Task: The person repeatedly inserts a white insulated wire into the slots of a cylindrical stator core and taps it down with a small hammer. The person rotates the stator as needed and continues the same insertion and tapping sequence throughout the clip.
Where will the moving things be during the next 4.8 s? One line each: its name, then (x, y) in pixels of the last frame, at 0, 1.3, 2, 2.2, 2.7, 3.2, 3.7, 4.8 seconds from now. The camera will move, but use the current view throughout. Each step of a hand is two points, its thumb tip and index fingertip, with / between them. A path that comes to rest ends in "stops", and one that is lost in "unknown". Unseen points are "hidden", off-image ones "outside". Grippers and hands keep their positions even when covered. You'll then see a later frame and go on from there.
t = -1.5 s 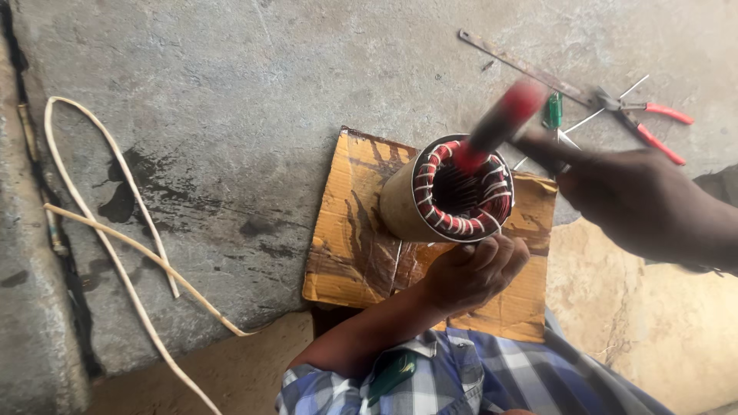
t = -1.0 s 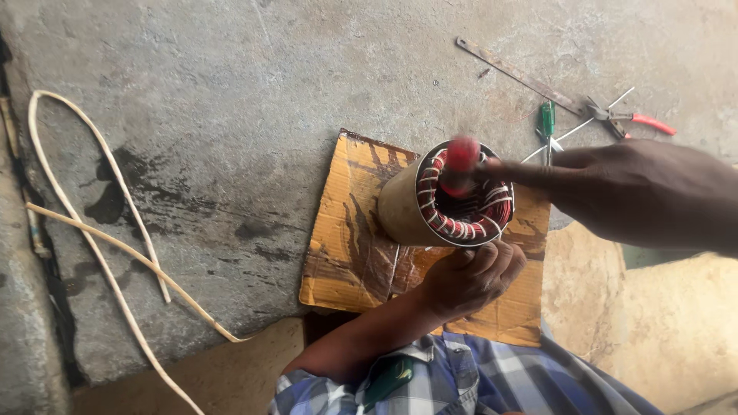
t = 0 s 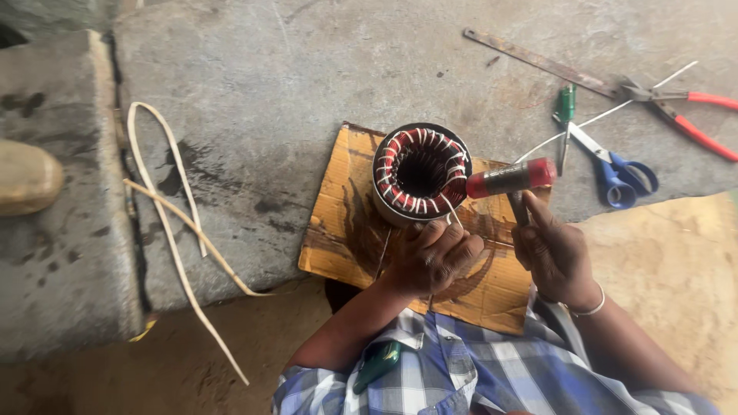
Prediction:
cylindrical stator with red windings: (420, 176) (416, 170) (437, 179) (422, 170) (411, 202) (421, 202) (419, 192) (415, 195)
small hammer with red tips: (515, 191) (554, 139) stops
white lacing cord: (453, 214) hidden (510, 195) (522, 211) (533, 196) (518, 179) (466, 234) (452, 250)
left hand: (473, 248)/(472, 243) (516, 211)/(553, 175) (436, 130)/(442, 122) (422, 159)/(421, 117) (461, 264)/(419, 200) (443, 243)/(382, 184) (407, 173)/(402, 161) (436, 202)/(444, 158)
right hand: (531, 233)/(530, 197) (459, 201)/(460, 192) (500, 194)/(500, 191) (504, 213)/(510, 209) (544, 198)/(532, 189) (519, 181)/(517, 169) (483, 217)/(486, 209) (475, 230)/(466, 225)

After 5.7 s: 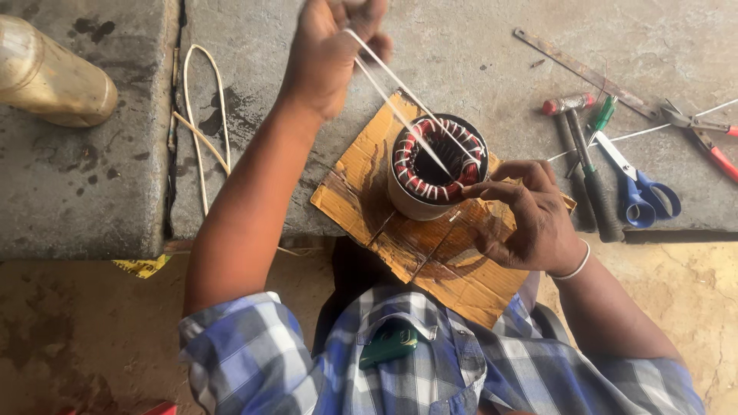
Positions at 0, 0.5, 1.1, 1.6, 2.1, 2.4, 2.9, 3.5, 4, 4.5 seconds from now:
cylindrical stator with red windings: (436, 167) (433, 166) (443, 181) (452, 174) (453, 172) (450, 171) (454, 168) (448, 174) (450, 180) (445, 174)
small hammer with red tips: (583, 159) (583, 159) (583, 159) (583, 159) (583, 159) (583, 159) (583, 159) (583, 159) (583, 159) (595, 127)
green-handled screwdriver: (598, 124) (598, 124) (598, 124) (598, 124) outside (598, 146) hidden hidden (611, 106) (609, 103)
white lacing cord: (392, 92) (456, 99) (501, 47) (476, 138) (477, 125) (476, 129) (480, 126) (456, 123) (474, 135) (468, 136)
left hand: (399, 12)/(373, 16) (429, 50)/(441, 29) (461, 118)/(474, 135) (454, 128)/(461, 124) (461, 118)/(469, 114) (460, 121)/(467, 116) (466, 123)/(472, 111) (445, 114)/(452, 109) (464, 135)/(469, 122) (432, 135)/(451, 97)
right hand: (475, 230)/(486, 192) (447, 178)/(451, 117) (506, 39)/(491, 53) (616, 126)/(629, 111) (726, 95)/outside (596, 147)/(631, 117) (457, 185)/(473, 177) (507, 127)/(518, 100) (580, 109)/(614, 76) (592, 149)/(598, 144)

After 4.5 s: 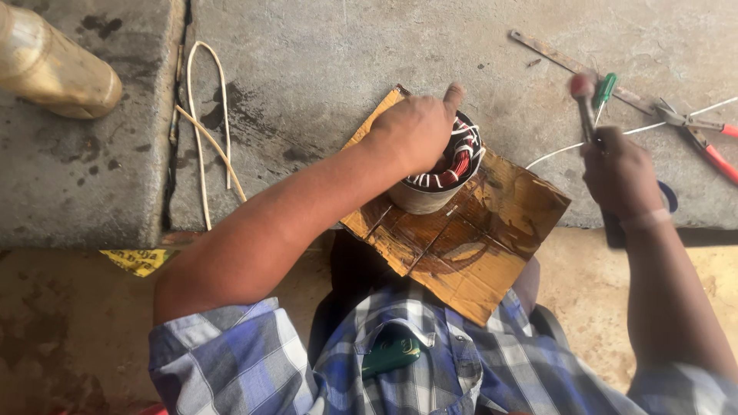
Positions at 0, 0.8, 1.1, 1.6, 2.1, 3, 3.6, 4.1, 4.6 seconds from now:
small hammer with red tips: (589, 124) (502, 199) (516, 206) (493, 196) (548, 169) (442, 127) (427, 86) (450, 113) (433, 131)
white lacing cord: (464, 130) (470, 129) (470, 126) (470, 125) (468, 124) (496, 178) (502, 181) (488, 174) (492, 173)
left hand: (428, 129)/(447, 93) (439, 119)/(443, 116) (441, 115)/(445, 112) (443, 114)/(445, 108) (472, 122)/(461, 65) (518, 224)/(519, 189) (512, 212)/(513, 195) (504, 211)/(510, 176) (507, 207)/(509, 169)
right hand: (586, 147)/(592, 142) (526, 228)/(518, 198) (523, 232)/(516, 215) (522, 229)/(512, 203) (555, 204)/(548, 164) (539, 161)/(488, 146) (515, 132)/(441, 103) (534, 158)/(479, 125) (519, 135)/(461, 128)

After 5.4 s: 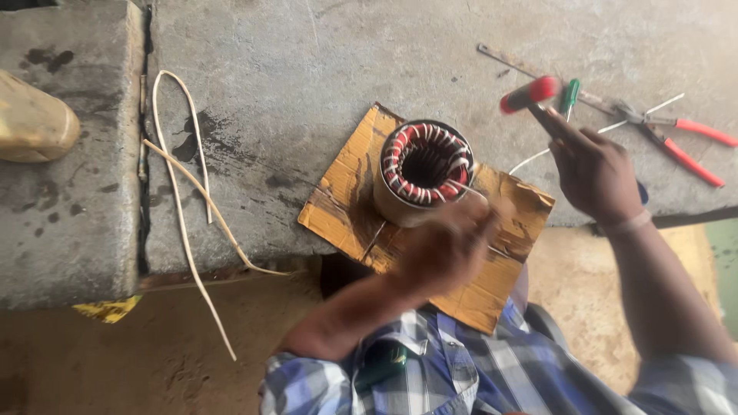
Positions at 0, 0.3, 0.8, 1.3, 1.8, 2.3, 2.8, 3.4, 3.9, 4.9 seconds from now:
cylindrical stator with red windings: (422, 172) (422, 172) (433, 171) (447, 154) stops
small hammer with red tips: (544, 115) (509, 121) (535, 150) stops
white lacing cord: (466, 189) (465, 197) (462, 199) (489, 228) (512, 253) (518, 251) (517, 243) (513, 241) (511, 240) (495, 240)
left hand: (484, 228)/(498, 202) (441, 169)/(444, 161) (432, 169)/(432, 169) (598, 192)/(673, 192) (434, 172)/(432, 168) (443, 176)/(440, 172) (437, 158)/(435, 147) (459, 161)/(459, 142) (449, 213)/(440, 173) (438, 192)/(428, 193)
right hand: (555, 147)/(545, 113) (500, 131)/(497, 93) (489, 129)/(444, 124) (471, 210)/(469, 202) (467, 211)/(469, 213) (469, 210)/(472, 212) (472, 214)/(474, 213) (472, 214)/(480, 212) (478, 207)/(483, 205) (468, 218)/(474, 213)

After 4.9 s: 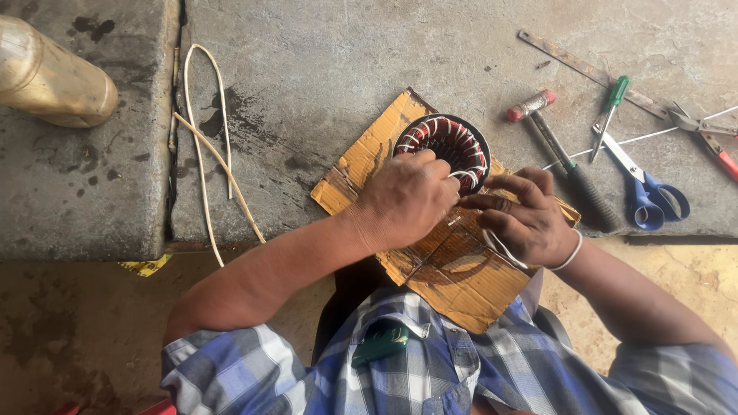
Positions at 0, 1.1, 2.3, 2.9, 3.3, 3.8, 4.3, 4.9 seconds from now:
cylindrical stator with red windings: (445, 156) (445, 156) (442, 180) (441, 177) (441, 178) (439, 174) stops
small hammer with red tips: (557, 156) (557, 156) (539, 132) (522, 228) (508, 218) (521, 218) (501, 202) (556, 126)
white lacing cord: (500, 248) (396, 84) (465, 149) (474, 143) (471, 130) (461, 118) (463, 113) (522, 184)
left hand: (448, 193)/(438, 193) outside (467, 144)/(463, 144) (470, 127)/(467, 130) (467, 124)/(465, 124) (459, 114)/(456, 117) (455, 106)/(453, 110) (549, 207)/(537, 202)
right hand: (477, 221)/(483, 217) (474, 232)/(475, 213) (536, 146)/(553, 136) (520, 236)/(518, 221) (520, 243)/(506, 219) (527, 228)/(515, 219) (533, 232)/(521, 208) (578, 182)/(549, 158)

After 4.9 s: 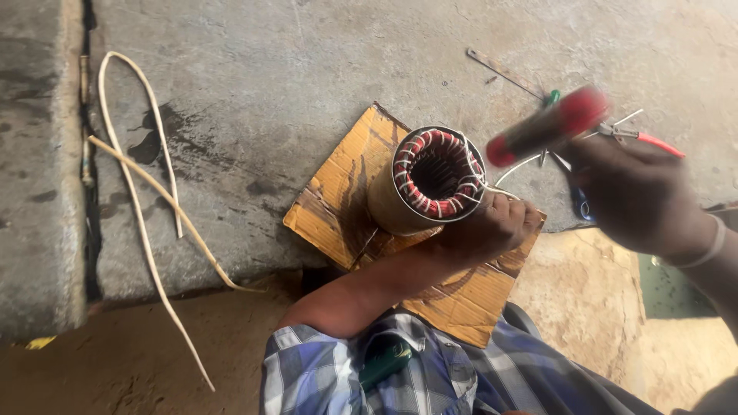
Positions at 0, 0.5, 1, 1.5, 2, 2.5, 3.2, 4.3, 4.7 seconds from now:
small hammer with red tips: (553, 136) (534, 129) (471, 178) (476, 178) (492, 175) (477, 174) (532, 196) (477, 156) (476, 165)
white lacing cord: (496, 191) (502, 194) (512, 202) (526, 207) (515, 204) (506, 201) (472, 197) (498, 195) (505, 201)
left hand: (523, 211)/(512, 207) (532, 211)/(516, 202) (534, 223)/(524, 213) (540, 229)/(536, 219) (535, 224)/(523, 215) (523, 226)/(513, 211) (507, 219)/(506, 217) (515, 224)/(507, 218) (518, 231)/(508, 222)
right hand: (565, 187)/(539, 166) (556, 200)/(508, 177) (549, 187)/(471, 173) (556, 204)/(476, 175) (557, 187)/(510, 148) (548, 191)/(489, 177) (545, 213)/(541, 204) (524, 175)/(483, 150) (538, 179)/(474, 159)

